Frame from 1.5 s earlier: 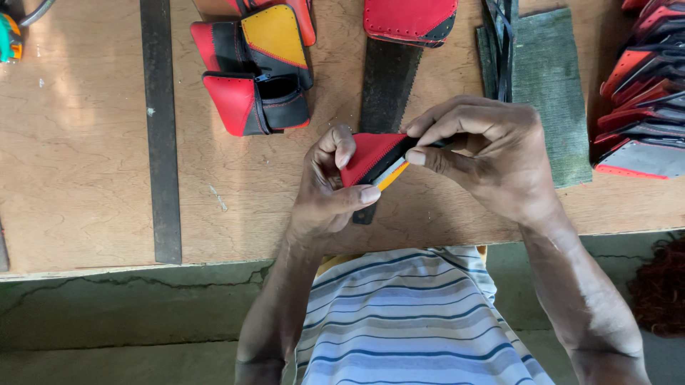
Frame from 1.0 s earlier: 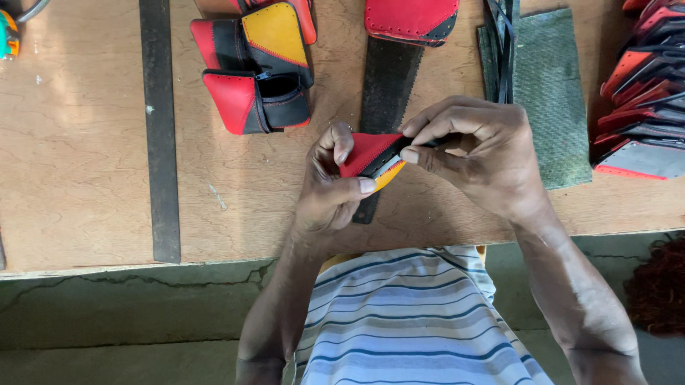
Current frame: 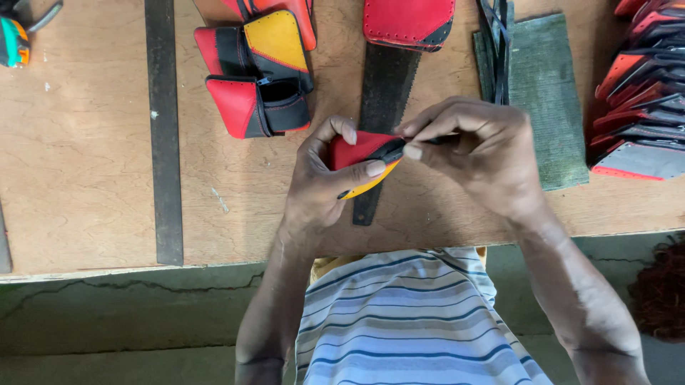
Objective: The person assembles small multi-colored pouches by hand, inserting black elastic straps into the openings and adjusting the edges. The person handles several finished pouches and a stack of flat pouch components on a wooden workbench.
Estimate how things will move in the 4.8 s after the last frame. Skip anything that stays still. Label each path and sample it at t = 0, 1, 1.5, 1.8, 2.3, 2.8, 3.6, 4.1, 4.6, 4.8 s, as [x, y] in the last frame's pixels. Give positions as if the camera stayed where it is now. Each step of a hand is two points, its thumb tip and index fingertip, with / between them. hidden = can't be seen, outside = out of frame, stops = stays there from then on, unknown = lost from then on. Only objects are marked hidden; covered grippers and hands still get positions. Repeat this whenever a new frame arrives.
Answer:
red, yellow and black leather pouch: [366, 163] [366, 183] [369, 190] [363, 202] [384, 194] stops
left hand: [378, 169]/[352, 143] [371, 204]/[359, 163] [356, 222]/[340, 181] [349, 238]/[332, 194] [386, 226]/[368, 186] [401, 232]/[375, 184] stops
right hand: [411, 149]/[417, 143] [428, 169]/[435, 161] [407, 202]/[408, 186] [397, 219]/[397, 204] [391, 202]/[396, 190] [399, 176]/[404, 169] [395, 174]/[400, 166] stops

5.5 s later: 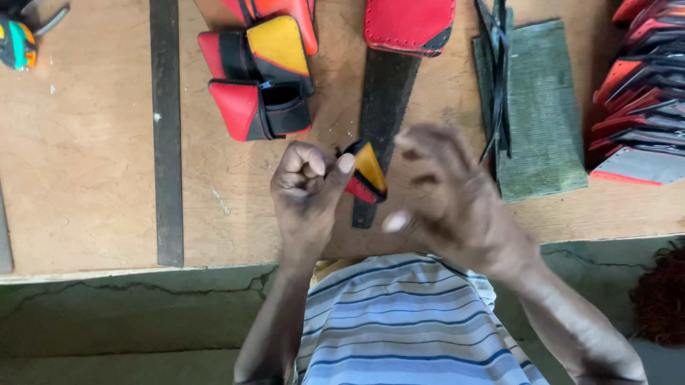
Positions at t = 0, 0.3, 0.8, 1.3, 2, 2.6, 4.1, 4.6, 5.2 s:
red, yellow and black leather pouch: [364, 172] [401, 203] [426, 137] [410, 158] [451, 157] [458, 96] [413, 138] [445, 128] [416, 162]
left hand: [352, 162]/[327, 173] [407, 189]/[396, 177] [406, 151]/[407, 126] [379, 171]/[368, 110] [379, 173]/[365, 127] [377, 177]/[367, 131] [376, 178]/[378, 132] [381, 179]/[390, 130] [367, 164]/[369, 120]
right hand: [390, 215]/[396, 141] [403, 225]/[397, 166] [414, 185]/[417, 160] [396, 204]/[388, 167] [425, 200]/[426, 165] [452, 131]/[459, 112] [403, 177]/[403, 153] [428, 163]/[433, 145] [392, 209]/[397, 163]

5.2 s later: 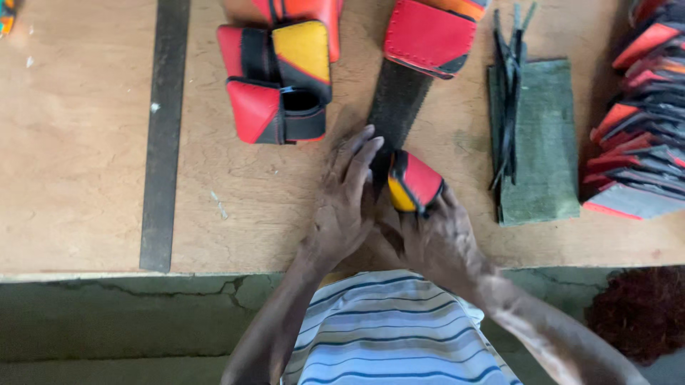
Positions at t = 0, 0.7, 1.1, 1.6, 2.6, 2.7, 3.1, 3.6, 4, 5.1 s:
red, yellow and black leather pouch: [413, 183] [400, 145] [404, 126] [411, 135] [415, 137] [430, 142] [423, 122] [414, 161] [421, 136] [414, 136]
left hand: [366, 180]/[374, 139] [412, 183]/[397, 102] [412, 139]/[395, 85] [406, 141]/[409, 97] [411, 163]/[400, 97] [414, 168]/[410, 101] [416, 135]/[405, 82] [419, 136]/[427, 85] [434, 162]/[443, 97] [426, 156]/[438, 103]
right hand: [386, 226]/[396, 182] [437, 141]/[407, 120] [418, 138]/[421, 94] [414, 152]/[427, 106] [410, 152]/[424, 110] [409, 152]/[423, 109] [398, 152]/[423, 100] [417, 182]/[432, 140] [436, 133]/[442, 125] [480, 118]/[443, 115]

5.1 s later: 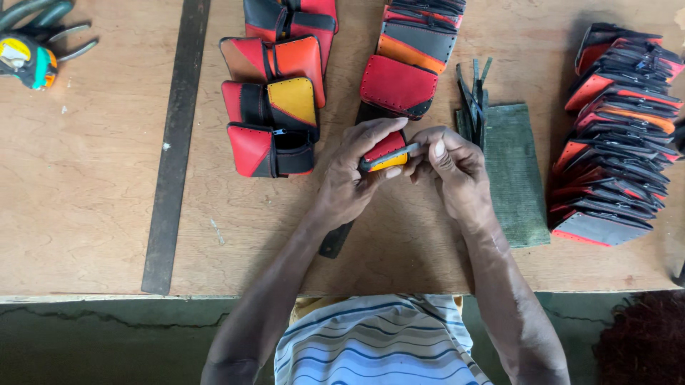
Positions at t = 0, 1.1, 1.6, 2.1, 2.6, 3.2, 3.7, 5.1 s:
red, yellow and black leather pouch: [385, 152] [391, 160] [390, 168] [392, 142] [408, 135] [393, 142] [389, 143] [393, 150]
left hand: [400, 170]/[400, 123] [394, 170]/[384, 137] [393, 162]/[383, 141] [389, 164]/[389, 114] [389, 163]/[377, 117] [389, 164]/[393, 129] [384, 161]/[389, 129] [392, 159]/[383, 110]
right hand: [434, 131]/[407, 134] [406, 158]/[406, 146] [408, 155]/[409, 149] [394, 169]/[393, 146] [454, 125]/[420, 114] [428, 131]/[403, 111] [413, 143]/[395, 121] [377, 196]/[407, 113]

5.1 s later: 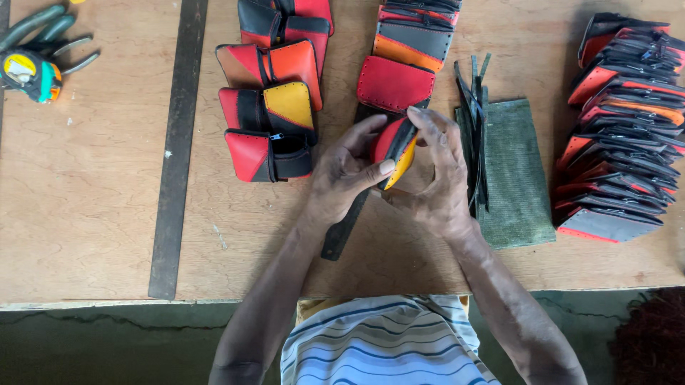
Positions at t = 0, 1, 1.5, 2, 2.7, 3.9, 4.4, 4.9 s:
red, yellow and black leather pouch: [394, 152] [380, 160] [386, 149] [341, 159] [300, 170] [283, 154] stops
red and black leather pouch: [255, 155] [255, 155] [255, 155] [257, 161] [268, 164] [238, 160] stops
unstitched red and yellow pouch piece: [395, 84] [395, 84] [395, 84] [395, 84] [395, 84] [387, 131] [412, 127] [340, 335]
unstitched orange-red and black pouch piece: hidden hidden hidden hidden hidden [366, 123] [402, 116] [386, 115]
left hand: [394, 160]/[385, 110] [384, 156]/[382, 132] [287, 145]/[245, 116] [288, 160]/[232, 150] [285, 159]/[226, 122] [342, 151]/[349, 128] [378, 118]/[384, 101] [379, 110]/[375, 96]
right hand: [380, 197]/[409, 113] [384, 164]/[385, 137] [419, 139]/[406, 121] [383, 176]/[370, 135] [323, 155]/[317, 135] [413, 135]/[405, 122] [405, 148]/[395, 134] [367, 328]/[347, 314]

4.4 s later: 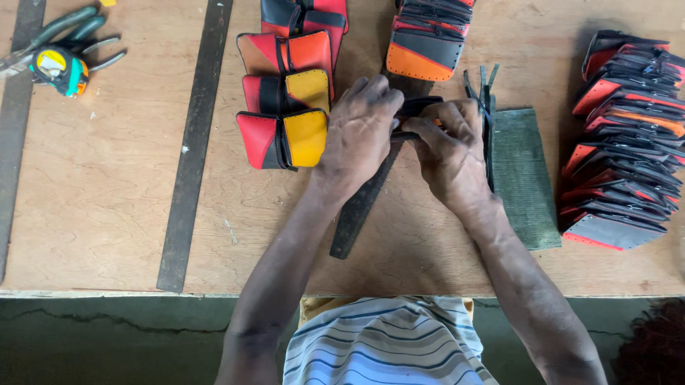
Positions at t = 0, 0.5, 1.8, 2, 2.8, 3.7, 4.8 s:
unstitched red and yellow pouch piece: [420, 128] [349, 322] [382, 166] [393, 176] [386, 164] [397, 198] [406, 201]
unstitched orange-red and black pouch piece: [414, 108] [399, 110] [392, 110] stops
left hand: [390, 116]/[396, 99] [391, 110]/[388, 95] [395, 162]/[383, 127] [403, 179]/[399, 139] [411, 179]/[382, 145] [395, 184]/[396, 183] [416, 208]/[403, 195]
right hand: [414, 142]/[406, 128] [376, 310]/[358, 297] [412, 179]/[414, 171] [433, 144]/[430, 143] [398, 167]/[389, 167] [396, 190]/[397, 180] [418, 204]/[419, 189]

